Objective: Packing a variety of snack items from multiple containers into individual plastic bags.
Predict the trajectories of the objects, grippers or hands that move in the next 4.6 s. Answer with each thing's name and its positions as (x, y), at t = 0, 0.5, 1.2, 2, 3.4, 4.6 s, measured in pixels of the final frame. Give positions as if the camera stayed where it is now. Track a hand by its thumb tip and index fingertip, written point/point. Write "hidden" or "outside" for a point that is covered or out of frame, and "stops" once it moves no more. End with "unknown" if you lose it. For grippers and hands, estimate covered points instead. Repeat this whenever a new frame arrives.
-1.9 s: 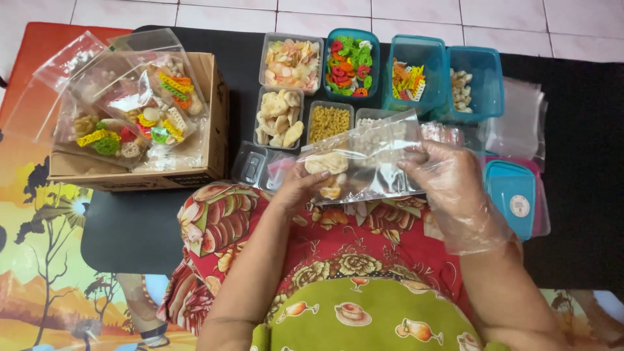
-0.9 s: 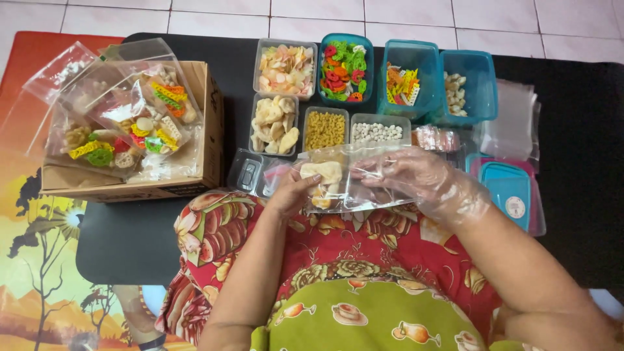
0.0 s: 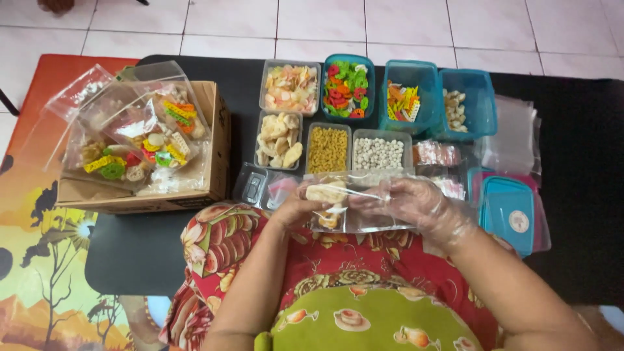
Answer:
clear plastic zip bag with snacks: (357, 201) (357, 202) (361, 208) (362, 210) (360, 194) (371, 154)
left hand: (329, 205)/(323, 184) (326, 207)/(320, 185) (331, 208)/(325, 188) (334, 210)/(329, 189) (330, 195)/(326, 175) (321, 158)/(326, 147)
right hand: (393, 186)/(388, 202) (391, 184)/(376, 192) (399, 200)/(372, 186) (399, 234)/(400, 198) (404, 166)/(377, 177) (428, 160)/(399, 133)

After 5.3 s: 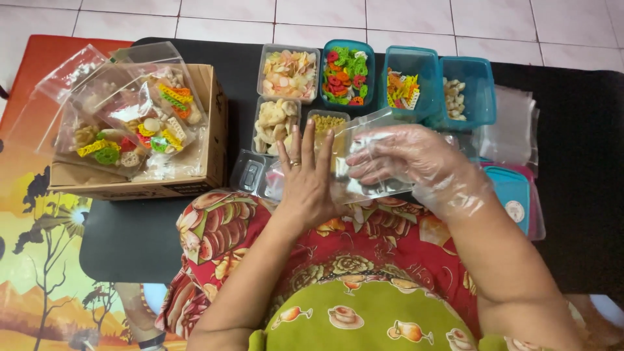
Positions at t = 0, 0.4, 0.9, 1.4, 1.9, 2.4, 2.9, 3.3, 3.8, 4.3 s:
clear plastic zip bag with snacks: (353, 161) (346, 171) (338, 177) (288, 143) (267, 107) (275, 79) (279, 102) (300, 123) (297, 112) (302, 111)
left hand: (349, 208)/(328, 130) (340, 213)/(317, 139) (335, 205)/(314, 146) (285, 171)/(248, 124) (259, 148)/(217, 89) (271, 119)/(232, 65) (279, 137)/(243, 89) (293, 151)/(268, 104) (295, 144)/(264, 95) (298, 139)/(269, 93)
right hand: (381, 148)/(358, 136) (369, 163)/(350, 151) (352, 173)/(336, 162) (397, 120)/(385, 111) (353, 134)/(351, 128) (364, 140)/(361, 131) (417, 138)/(415, 132) (374, 97)/(375, 92) (341, 101)/(343, 92) (346, 80)/(352, 80)

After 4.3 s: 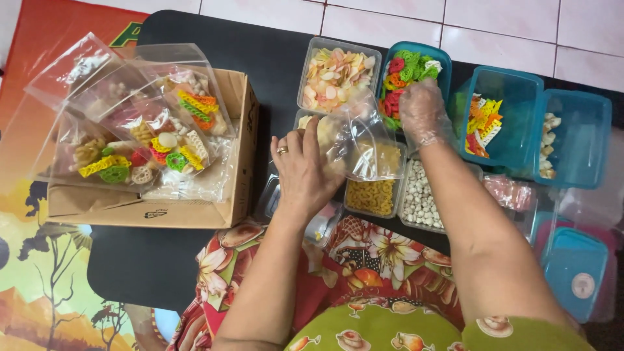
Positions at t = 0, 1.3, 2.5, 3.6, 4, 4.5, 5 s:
red round cracker: hidden (335, 157) hidden (325, 152) stops
orange round lattice cracker: hidden hidden (418, 102) (422, 131) (431, 133) (425, 106) hidden
left hand: (343, 174)/(315, 118) (341, 175)/(324, 119) (340, 161)/(315, 115) (346, 158)/(320, 110) stops
right hand: (405, 88)/(410, 87) (388, 144)/(387, 134) (420, 101)/(420, 95) (433, 138)/(440, 121) (444, 138)/(452, 122) (435, 106)/(436, 96) (404, 131)/(411, 127)

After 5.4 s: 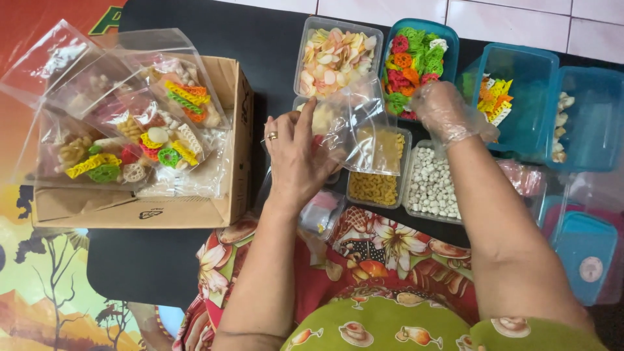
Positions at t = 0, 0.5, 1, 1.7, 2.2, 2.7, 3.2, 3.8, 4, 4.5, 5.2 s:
clear plastic zip bag with snacks: (351, 129) (355, 131) (354, 134) (353, 142) (354, 139) (354, 134) stops
green round lattice cracker: hidden (416, 126) (388, 138) (335, 158) (327, 157) stops
white round lattice cracker: hidden hidden hidden hidden hidden hidden hidden hidden hidden (437, 107) (402, 119)
left hand: (344, 149)/(313, 100) (339, 151)/(318, 105) (343, 146)/(318, 104) (343, 158)/(325, 103) (341, 155)/(321, 101) (341, 148)/(312, 104) (337, 152)/(315, 100) stops
right hand: (412, 105)/(412, 101) (430, 128)/(434, 117) (395, 137)/(395, 133) (384, 153)/(374, 149) (405, 148)/(393, 139) (488, 69)/(487, 67) (410, 114)/(420, 106) (407, 115)/(424, 103) (407, 114)/(430, 100) (454, 105)/(453, 99) (416, 119)/(416, 112)

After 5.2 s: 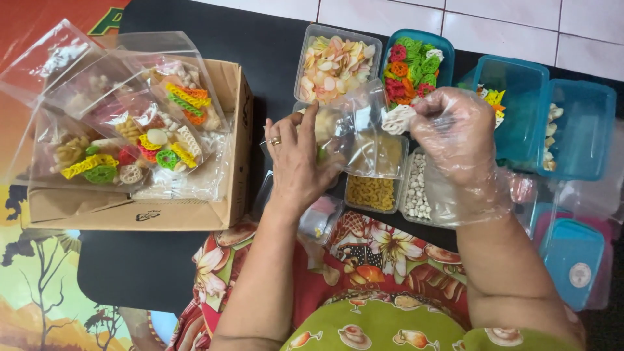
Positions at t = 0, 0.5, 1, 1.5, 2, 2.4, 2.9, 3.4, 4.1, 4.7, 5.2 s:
clear plastic zip bag with snacks: (351, 133) (351, 133) (350, 132) (368, 131) (416, 142) (407, 147) (397, 152) (401, 160) (400, 154) (408, 172) (405, 175)
red round cracker: hidden hidden hidden (343, 163) (374, 173) (368, 175) (367, 168) (364, 175) (361, 172) (366, 182) (359, 182)
green round lattice cracker: (321, 154) (321, 155) (336, 160) (354, 167) (384, 182) (375, 186) (372, 181) (369, 188) (367, 182) (369, 195) (367, 197)
white round lattice cracker: (398, 120) (372, 127) (380, 135) (389, 144) (399, 154) (389, 156) (389, 153) (387, 157) (386, 163) (391, 176) (388, 178)
left hand: (340, 152)/(316, 104) (339, 153)/(315, 105) (339, 156)/(314, 102) (346, 173)/(285, 96) (346, 182)/(347, 131) (348, 173)/(346, 139) (343, 157)/(344, 146) (343, 165)/(343, 147) (336, 152)/(342, 142) (348, 169)/(355, 157) (345, 162)/(349, 157)
right hand: (410, 120)/(411, 113) (385, 123)/(387, 117) (378, 112)/(368, 113) (427, 137)/(420, 134) (495, 150)/(491, 144) (475, 162)/(469, 158) (456, 181)/(450, 168) (442, 206)/(437, 186) (455, 195)/(456, 160) (458, 214)/(448, 184) (448, 220)/(433, 194)

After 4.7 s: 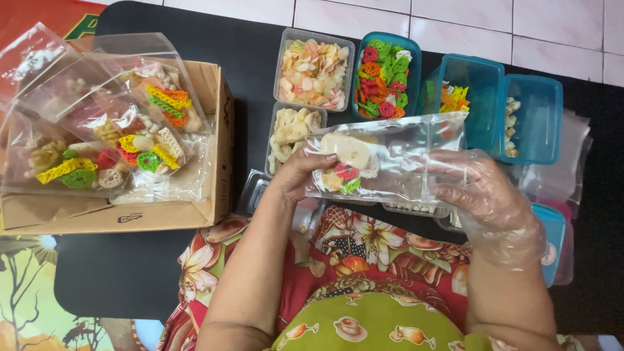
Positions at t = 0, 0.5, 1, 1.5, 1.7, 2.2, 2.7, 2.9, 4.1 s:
clear plastic zip bag with snacks: (385, 161) (383, 164) (377, 150) (378, 157) (378, 165) (378, 163) (375, 159) (371, 154) (366, 155)
red round cracker: (346, 173) (340, 172) (339, 165) (341, 168) (340, 170) (341, 169) (348, 166) (347, 161) (338, 161)
green round lattice cracker: (350, 185) (347, 187) (347, 176) (348, 180) (345, 183) (347, 182) (352, 178) (353, 173) (345, 171)
left hand: (329, 162)/(335, 151) (326, 155)/(329, 150) (322, 149)/(324, 137) (327, 150)/(328, 136) (328, 151)/(328, 138) (332, 149)/(328, 138) (335, 157)/(332, 142) (340, 158)/(335, 135) (329, 152)/(326, 152)
right hand: (433, 196)/(422, 170) (424, 201)/(409, 178) (437, 174)/(442, 152) (436, 176)/(411, 137) (430, 190)/(385, 158) (424, 177)/(382, 154) (430, 161)/(382, 137) (416, 153)/(372, 129) (402, 154)/(363, 142)

